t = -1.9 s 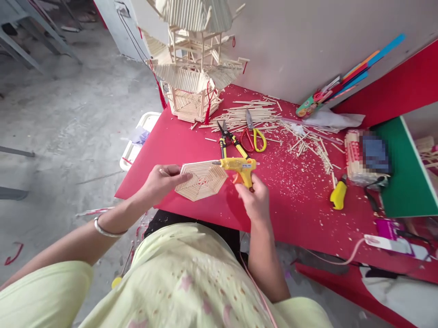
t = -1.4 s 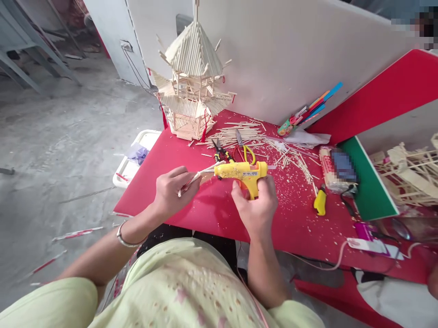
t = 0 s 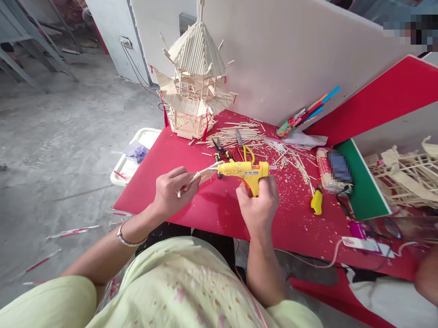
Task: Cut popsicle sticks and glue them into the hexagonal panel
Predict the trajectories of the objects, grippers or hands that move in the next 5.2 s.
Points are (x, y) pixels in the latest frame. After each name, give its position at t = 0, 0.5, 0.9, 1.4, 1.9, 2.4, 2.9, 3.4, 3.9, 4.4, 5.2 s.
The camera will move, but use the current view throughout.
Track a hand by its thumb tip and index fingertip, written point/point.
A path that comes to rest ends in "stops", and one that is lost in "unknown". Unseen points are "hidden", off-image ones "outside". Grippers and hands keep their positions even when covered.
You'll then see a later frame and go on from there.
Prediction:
yellow hot glue gun: (247, 172) (252, 170) (256, 169) (256, 170) (266, 176) (261, 190) (264, 196) stops
hexagonal stick panel: (204, 176) (205, 175) (205, 175) (205, 175) (203, 178) (209, 179) (220, 186) (216, 190) stops
short wooden stick: (180, 192) (179, 193) (179, 194) (178, 195) hidden hidden hidden (185, 160) (202, 167) (206, 173) (205, 173)
left hand: (198, 180)/(192, 190) (197, 180)/(192, 189) (197, 181)/(193, 190) (197, 182)/(195, 189) (194, 177)/(180, 191) (198, 173)/(196, 174) (176, 178)/(175, 172) (188, 168)/(185, 166) (204, 167)/(198, 171) (208, 172)/(202, 173) (208, 173)/(204, 174)
right hand: (246, 185)/(249, 179) (251, 184)/(254, 178) (254, 183)/(258, 176) (254, 184)/(258, 176) (256, 184)/(266, 184) (251, 192)/(258, 184) (237, 189)/(233, 194) (232, 191)/(228, 197) stops

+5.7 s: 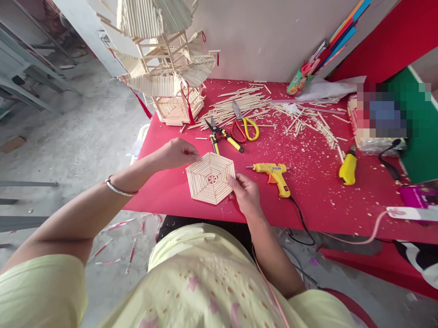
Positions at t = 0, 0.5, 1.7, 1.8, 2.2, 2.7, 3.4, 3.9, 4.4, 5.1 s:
hexagonal stick panel: (211, 179) (212, 178) (194, 176) stops
left hand: (200, 159)/(197, 161) (202, 158)/(197, 162) (196, 162)/(193, 163) (196, 161)/(192, 161) (196, 166)/(197, 156) (195, 168)/(205, 149) stops
right hand: (229, 177)/(227, 183) (229, 177)/(227, 182) (210, 160)/(210, 163) (211, 161)/(211, 164) (209, 165)/(210, 167) (208, 165)/(210, 169) stops

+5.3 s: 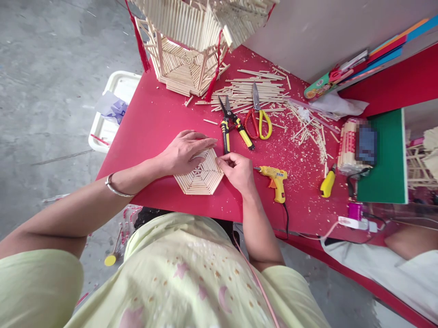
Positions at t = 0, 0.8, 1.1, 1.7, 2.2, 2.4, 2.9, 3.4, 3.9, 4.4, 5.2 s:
left hand: (202, 157)/(217, 144) (202, 158)/(218, 143) (202, 158)/(218, 144) (202, 158)/(217, 144) (202, 158)/(217, 144) (202, 158)/(218, 144) (202, 157)/(217, 144) (201, 158)/(217, 144) (201, 158)/(217, 145) (202, 153)/(216, 137) (195, 132)/(199, 124)
right hand: (216, 159)/(217, 163) (216, 159)/(218, 163) (216, 159)/(217, 162) (216, 159)/(217, 163) (216, 159)/(218, 163) (216, 159)/(217, 163) (216, 159)/(217, 163) (215, 158)/(218, 162) (216, 159)/(217, 163) (219, 158)/(217, 162) (280, 110)/(272, 109)

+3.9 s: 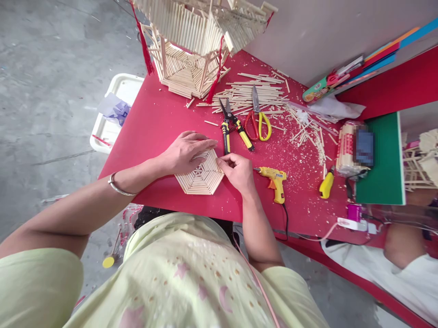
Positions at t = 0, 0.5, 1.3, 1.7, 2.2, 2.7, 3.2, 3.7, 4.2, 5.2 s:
scissors with red and yellow handles: (257, 119) (257, 119) (257, 119) (257, 119) (257, 119) (257, 119) (257, 119) (257, 119) (258, 116) (283, 145)
left hand: (202, 158)/(218, 145) (204, 154)/(217, 138) (197, 133)/(200, 125) (194, 130)/(198, 123) (191, 129)/(186, 131) (191, 121)/(186, 125) (202, 120)/(195, 123) (237, 128)/(237, 127) (240, 115)/(240, 116) (268, 99)/(266, 99)
right hand: (217, 159)/(218, 163) (220, 158)/(218, 162) (279, 112)/(271, 112) (278, 113)/(272, 114) (297, 108)/(291, 107) (285, 110)/(280, 112) (288, 114)/(282, 114) (294, 110)/(292, 106) (259, 122)/(263, 116) (283, 114)/(287, 111)

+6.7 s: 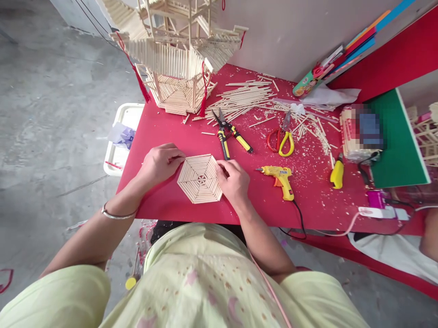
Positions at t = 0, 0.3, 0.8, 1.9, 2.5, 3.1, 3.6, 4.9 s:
black and yellow cutters: (227, 132) (227, 132) (227, 132) (227, 132) (226, 132) (254, 147) (228, 156) (226, 153)
long wooden stick: (197, 157) (198, 157) (197, 157) (197, 156) (206, 125) (210, 114) (218, 114) (223, 123)
left hand: (181, 157)/(185, 160) (182, 157)/(186, 159) (181, 158)/(186, 159) (181, 157)/(186, 160) (192, 141)/(191, 139) (202, 132)/(198, 131) (209, 133)/(203, 131) (215, 142)/(207, 153)
right hand: (219, 165)/(215, 162) (218, 165)/(216, 162) (218, 165)/(216, 162) (217, 166)/(215, 162) (224, 151)/(236, 132) (267, 159)/(231, 153) (232, 180)/(228, 152) (234, 172)/(230, 147)

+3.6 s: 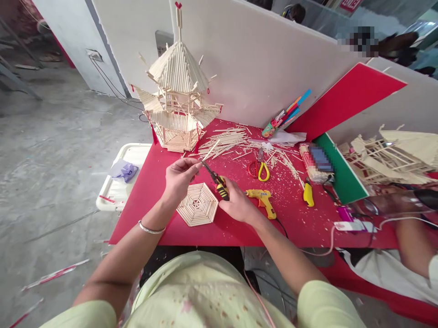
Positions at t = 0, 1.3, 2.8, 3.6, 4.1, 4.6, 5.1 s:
black and yellow cutters: (218, 181) (215, 179) (222, 159) (220, 164) stops
long wooden stick: (209, 152) (212, 158) (191, 164) stops
left hand: (203, 165)/(198, 164) (207, 171)/(201, 179) (202, 165)/(197, 164) (197, 180)/(196, 181) (192, 185)/(194, 186) stops
right hand: (222, 201)/(218, 179) (223, 195)/(218, 175) (220, 170)/(229, 161) (202, 177)/(196, 175) (214, 195)/(210, 189) stops

